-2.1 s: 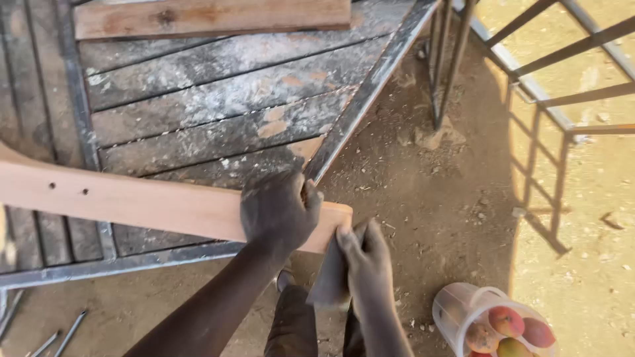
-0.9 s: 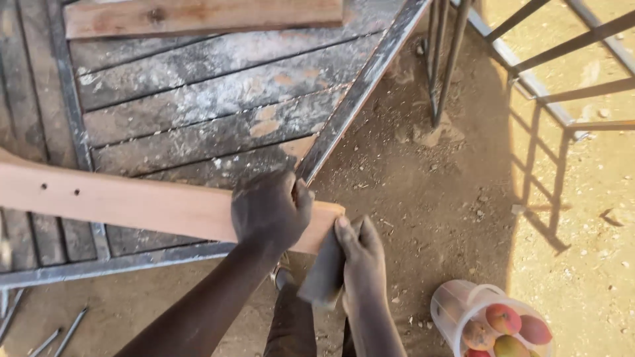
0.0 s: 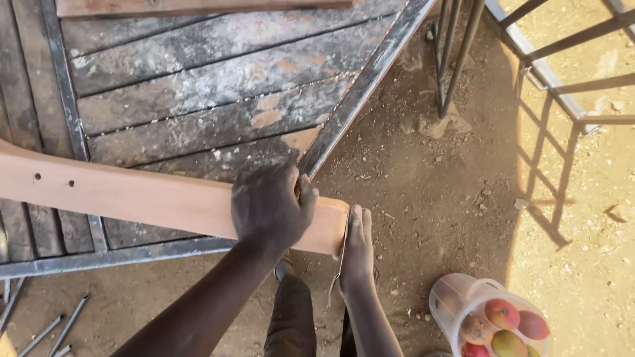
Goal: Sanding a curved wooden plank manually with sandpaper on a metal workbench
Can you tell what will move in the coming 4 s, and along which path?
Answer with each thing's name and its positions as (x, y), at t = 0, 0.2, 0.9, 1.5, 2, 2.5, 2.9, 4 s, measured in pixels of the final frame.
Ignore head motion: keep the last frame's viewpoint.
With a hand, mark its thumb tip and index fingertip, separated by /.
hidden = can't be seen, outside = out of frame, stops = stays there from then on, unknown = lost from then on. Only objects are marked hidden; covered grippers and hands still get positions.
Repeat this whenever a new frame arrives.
curved wooden plank with drilled holes: (139, 196) (140, 195) (126, 202) (50, 202) (7, 185) (113, 190) (102, 196) (98, 194)
folded gray sandpaper: (342, 253) (345, 235) (352, 238) (280, 240) (236, 245) (212, 243) (234, 261) (257, 233)
left hand: (302, 173)/(293, 194) (302, 171)/(296, 192) (298, 172)/(290, 190) (274, 177)/(274, 183) (84, 165)/(82, 174) (92, 141)/(96, 165) (72, 146)/(79, 163) (72, 145)/(74, 171)
right hand: (364, 214)/(370, 209) (358, 228)/(360, 220) (369, 192)/(372, 195) (264, 250)/(296, 224) (216, 265)/(229, 232) (216, 257)/(198, 225) (211, 258)/(211, 241) (252, 245)/(247, 218)

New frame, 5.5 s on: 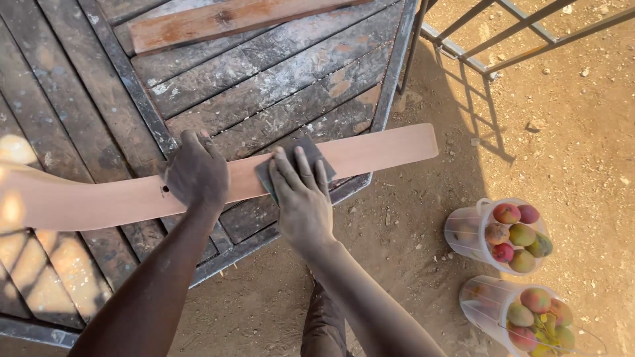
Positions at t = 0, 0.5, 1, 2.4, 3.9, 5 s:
curved wooden plank with drilled holes: (233, 179) (224, 182) (223, 182) (375, 139) (377, 123) (366, 124)
folded gray sandpaper: (294, 167) (326, 170) (424, 248) (472, 131) (447, 154) (434, 140)
left hand: (204, 135)/(200, 146) (195, 140)/(191, 147) (196, 130)/(194, 140) (404, 115)/(391, 109) (406, 112)/(404, 123) (412, 105)/(406, 114)
right hand: (282, 194)/(269, 163) (322, 197)/(301, 170) (427, 251)/(422, 244) (482, 150)/(472, 135) (465, 150)/(437, 145) (436, 137)/(418, 137)

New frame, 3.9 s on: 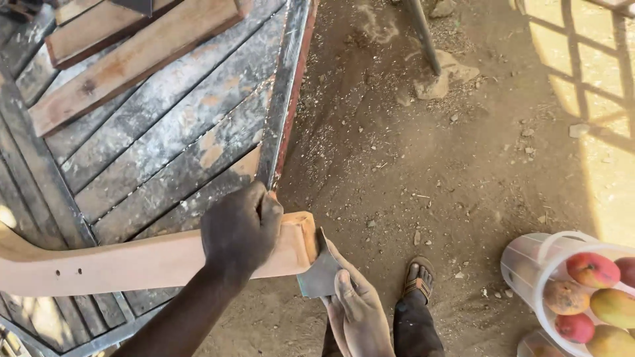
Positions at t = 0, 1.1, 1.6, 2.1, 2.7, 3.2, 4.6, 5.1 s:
curved wooden plank with drilled holes: (139, 265) (121, 267) (123, 285) (107, 282) (67, 282) (42, 285) (71, 233) (70, 228)
folded gray sandpaper: (320, 271) (322, 235) (446, 281) (387, 287) (242, 212) (275, 217) (279, 272) (280, 253)
left hand: (269, 198)/(259, 218) (267, 193)/(258, 208) (298, 281)/(250, 219) (284, 276)/(258, 220) (265, 268)/(254, 214) (266, 264)/(249, 217) (263, 249)/(238, 208) (265, 247)/(240, 202)
right hand: (341, 274)/(326, 243) (320, 235)/(301, 228) (468, 274)/(460, 262) (409, 283)/(401, 265) (256, 241)/(262, 192) (249, 242)/(268, 184) (270, 291)/(258, 249) (275, 278)/(257, 235)

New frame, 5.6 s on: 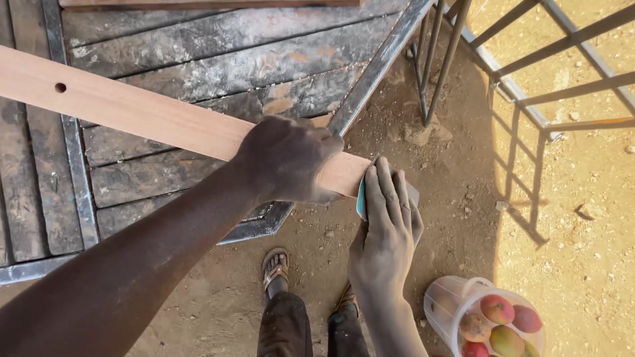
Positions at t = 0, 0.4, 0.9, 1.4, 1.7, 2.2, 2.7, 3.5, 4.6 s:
curved wooden plank with drilled holes: (154, 116) (153, 117) (154, 116) (155, 117) (164, 116) (173, 125) (193, 95) (170, 93) (163, 85)
folded gray sandpaper: (385, 193) (380, 216) (370, 215) (374, 197) (386, 154) (376, 163) (412, 201) (368, 215) (369, 209)
left hand: (334, 200)/(324, 153) (333, 201)/(327, 153) (339, 204)/(333, 153) (341, 203)/(328, 154) (337, 201)/(338, 150) (347, 209)/(333, 157) (343, 162)/(325, 144) (353, 136)/(319, 145) (346, 131)/(322, 136)
right hand: (370, 214)/(371, 170) (366, 237)/(367, 195) (372, 237)/(373, 190) (377, 211)/(380, 173) (397, 152)/(387, 136) (381, 169)/(367, 149) (416, 219)/(421, 191) (344, 235)/(357, 194) (345, 226)/(358, 184)

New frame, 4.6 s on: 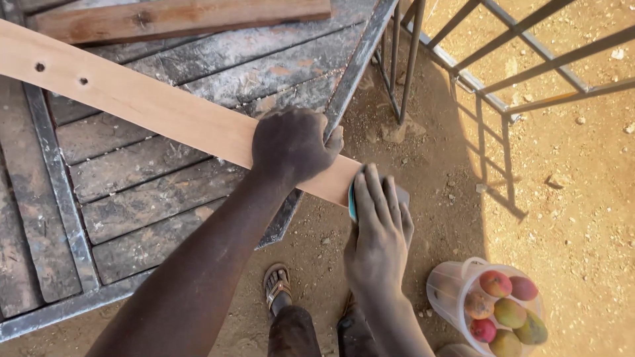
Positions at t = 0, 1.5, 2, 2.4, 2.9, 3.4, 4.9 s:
curved wooden plank with drilled holes: (159, 107) (167, 104) (184, 102) (184, 99) (156, 93) (149, 94) (154, 106)
folded gray sandpaper: (375, 196) (389, 183) (394, 190) (395, 191) (372, 189) (377, 184) (379, 181)
left hand: (339, 129)/(316, 138) (334, 131)/(316, 140) (339, 131)/(318, 142) (334, 129)/(315, 140) (329, 118)/(310, 133) (331, 123)/(313, 132) (329, 133)/(314, 143)
right hand: (354, 216)/(361, 175) (412, 166)/(393, 167) (396, 171)/(381, 169) (395, 171)/(389, 184) (374, 174)/(369, 168) (380, 168)/(374, 177) (381, 161)/(380, 183)

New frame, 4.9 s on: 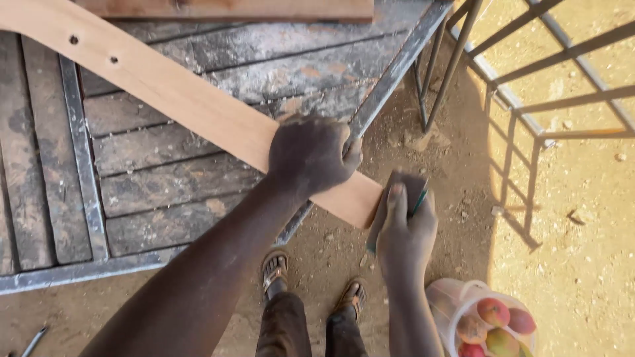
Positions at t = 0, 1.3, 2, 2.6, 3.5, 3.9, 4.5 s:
curved wooden plank with drilled holes: (181, 95) (173, 87) (196, 101) (194, 98) (185, 95) (192, 101) (243, 118)
folded gray sandpaper: (397, 206) (383, 212) (400, 204) (393, 201) (394, 201) (405, 197) (407, 243)
right hand: (403, 187)/(398, 208) (372, 209)/(369, 211) (388, 206)/(384, 203) (388, 196)/(380, 194) (388, 202)/(382, 203) (395, 189)/(390, 191) (422, 226)/(411, 222)

